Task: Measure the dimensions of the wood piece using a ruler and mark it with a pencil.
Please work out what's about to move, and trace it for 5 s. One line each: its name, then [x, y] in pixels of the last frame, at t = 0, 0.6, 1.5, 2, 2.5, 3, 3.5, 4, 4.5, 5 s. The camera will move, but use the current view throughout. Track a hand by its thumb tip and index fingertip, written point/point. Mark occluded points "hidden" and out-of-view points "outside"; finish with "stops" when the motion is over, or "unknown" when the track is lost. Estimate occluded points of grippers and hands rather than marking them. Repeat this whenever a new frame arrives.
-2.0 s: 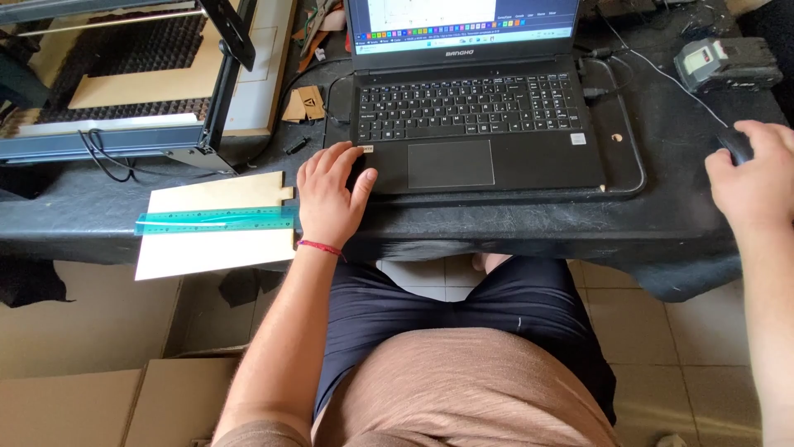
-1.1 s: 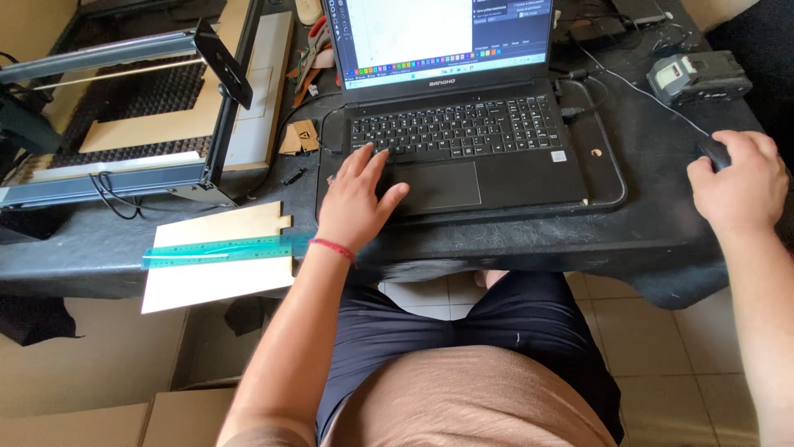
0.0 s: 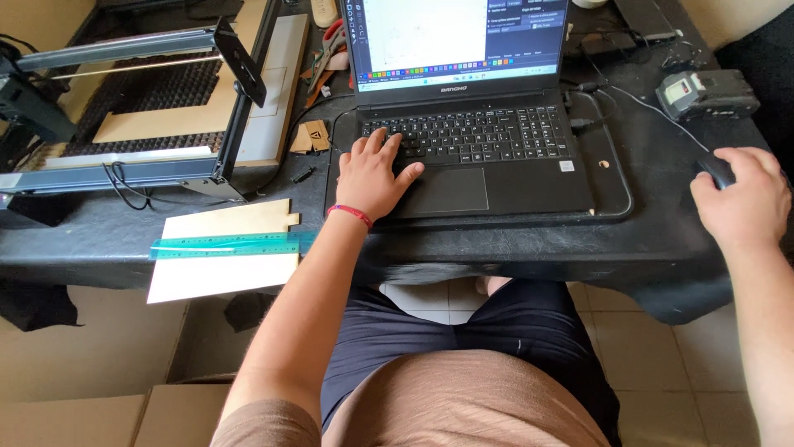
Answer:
left hand: [420, 164]/[398, 136] [418, 162]/[397, 137] [422, 166]/[403, 138] [421, 166]/[402, 138] [422, 165]/[403, 139] [422, 166]/[403, 139] [421, 166]/[403, 139] [420, 166]/[402, 139] [421, 166]/[402, 138] [444, 173]/[421, 137]

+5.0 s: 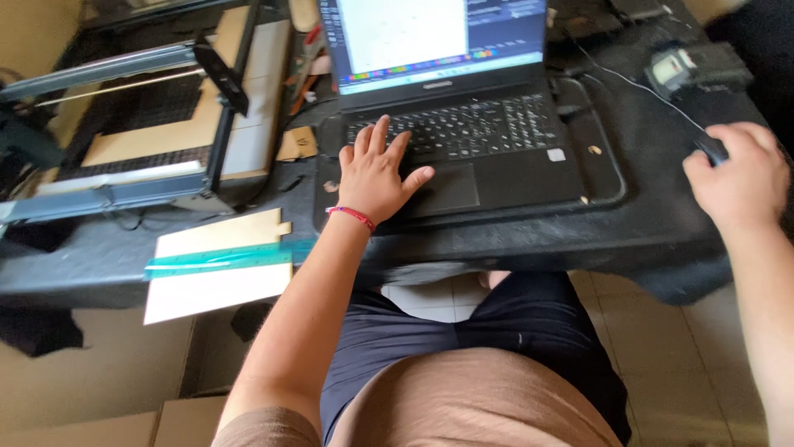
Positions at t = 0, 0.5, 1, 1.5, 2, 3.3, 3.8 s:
left hand: [431, 169]/[406, 135] [538, 168]/[514, 140] [538, 173]/[511, 145] [542, 173]/[508, 147] [541, 174]/[508, 147] [541, 175]/[510, 141] [512, 172]/[477, 139]

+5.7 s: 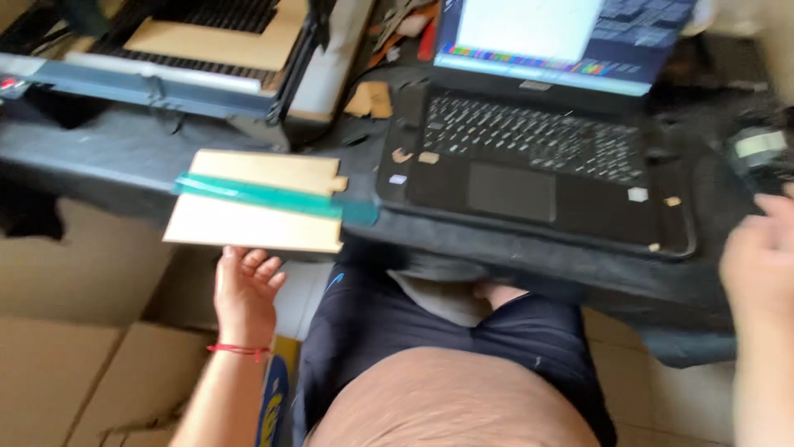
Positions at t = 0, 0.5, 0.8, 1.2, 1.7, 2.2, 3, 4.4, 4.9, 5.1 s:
notched wood board: [259, 200] [259, 218] [274, 229] [338, 240] [396, 254] [411, 256] [397, 213] [436, 233] [425, 236] [419, 236]
translucent green ruler: [275, 199] [275, 222] [293, 243] [394, 260] [457, 243] [461, 257] [461, 254] [449, 321] [437, 319] [433, 317]
left hand: [232, 249]/[246, 247] [248, 247]/[246, 237] [269, 268]/[262, 280] [304, 267]/[327, 249] [329, 255]/[307, 287] [347, 251]/[319, 281] [352, 245]/[362, 232] [425, 310]/[432, 284] [408, 308]/[422, 304] [398, 311]/[405, 321]
right hand: [769, 217]/[760, 198] [328, 266]/[310, 226] [352, 280]/[328, 252] [455, 275]/[427, 242] [556, 223]/[532, 204] [508, 260]/[507, 222] [491, 299]/[490, 253] [468, 315]/[458, 305] [483, 308]/[465, 298] [496, 303]/[477, 292]

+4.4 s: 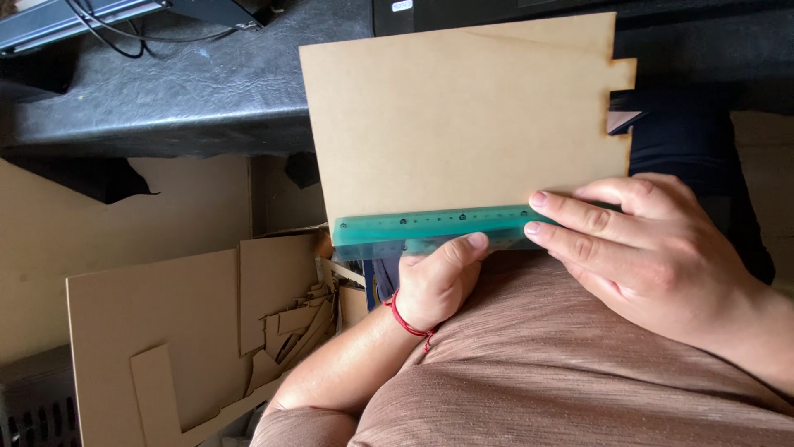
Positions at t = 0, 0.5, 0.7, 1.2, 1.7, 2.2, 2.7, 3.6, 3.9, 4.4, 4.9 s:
notched wood board: [465, 139] [453, 140] [447, 139] [439, 146] [417, 142] [403, 134] [478, 111] [542, 110] [491, 115] [484, 122] [483, 134]
translucent green ruler: [527, 225] [511, 221] [505, 218] [495, 228] [476, 229] [473, 214] [552, 197] [607, 197] [543, 209] [534, 212] [535, 208]
left hand: [483, 237]/[487, 199] [462, 232]/[480, 224] [452, 232]/[461, 246] [452, 248]/[457, 239] [430, 246]/[430, 267] [411, 234]/[433, 238] [409, 226]/[394, 173] [412, 237]/[403, 159] [390, 233]/[378, 160] [381, 231]/[367, 155] [379, 230]/[364, 165]
right hand: [550, 237]/[531, 229] [576, 214]/[542, 210] [599, 201]/[562, 197] [588, 215]/[551, 216] [600, 210]/[584, 183] [605, 219]/[701, 104] [645, 174]/[620, 168] [686, 177]/[670, 141] [645, 190]/[656, 189] [637, 200]/[652, 214] [647, 193]/[639, 137]

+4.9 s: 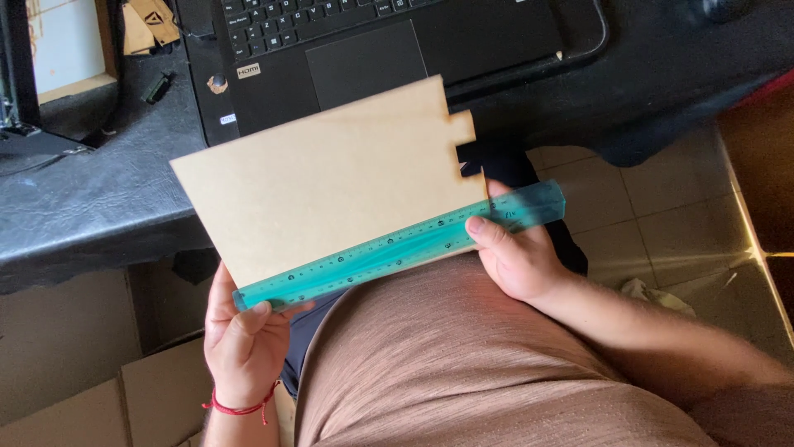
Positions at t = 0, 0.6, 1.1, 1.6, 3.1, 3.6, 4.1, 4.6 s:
notched wood board: [340, 199] [370, 250] [377, 269] [379, 269] [378, 271] [384, 273] [388, 272] [378, 274]
translucent green ruler: [399, 251] [405, 242] [408, 218] [413, 212] [409, 212] [418, 216] [426, 215] [416, 217]
left hand: [265, 306]/[239, 247] [255, 294]/[254, 255] [243, 285]/[279, 271] [238, 280]/[260, 306] [233, 264]/[253, 237] [239, 269]/[259, 245] [241, 269]/[266, 249] [238, 269]/[256, 253]
right hand: [473, 220]/[459, 179] [480, 218]/[489, 233] [494, 188]/[518, 216] [511, 180]/[493, 162] [510, 184]/[495, 166] [516, 188]/[505, 189] [522, 188]/[535, 219] [514, 191]/[529, 231]

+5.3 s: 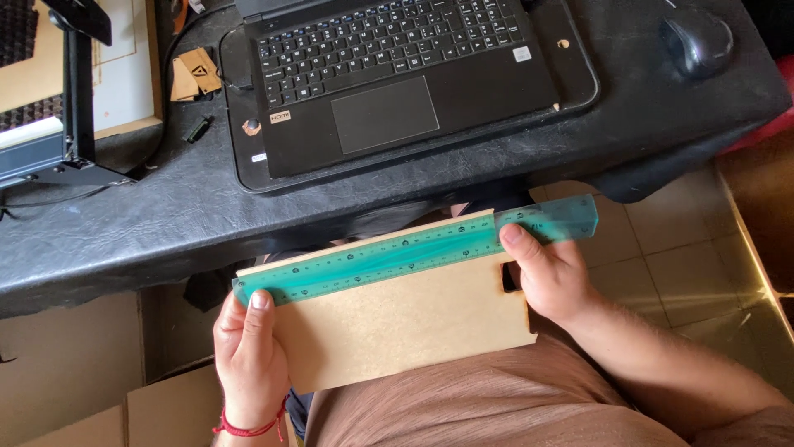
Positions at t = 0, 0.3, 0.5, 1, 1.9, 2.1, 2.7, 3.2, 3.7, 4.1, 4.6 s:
notched wood board: [387, 304] [389, 302] [389, 300] [391, 300] [395, 297] [425, 290] [416, 295] [413, 295] [413, 290] [329, 195] [342, 195]
translucent green ruler: [416, 253] [417, 251] [418, 250] [420, 250] [432, 246] [458, 234] [455, 237] [450, 238] [478, 217] [476, 237] [476, 261]
left hand: [258, 295]/[277, 273] [259, 294]/[277, 277] [260, 294]/[278, 294] [260, 295]/[269, 318] [271, 290]/[278, 294] [285, 286]/[297, 295] [281, 285]/[297, 281] [279, 281]/[306, 263] [295, 283]/[316, 301] [319, 308]/[320, 269] [355, 325]/[332, 273]
right hand: [511, 228]/[509, 253] [512, 228]/[502, 243] [512, 227]/[515, 256] [512, 228]/[506, 248] [519, 227]/[516, 239] [540, 210]/[536, 208] [539, 215]/[532, 222] [536, 218]/[526, 234] [548, 209]/[524, 190] [562, 231]/[533, 216] [533, 241]/[505, 232]

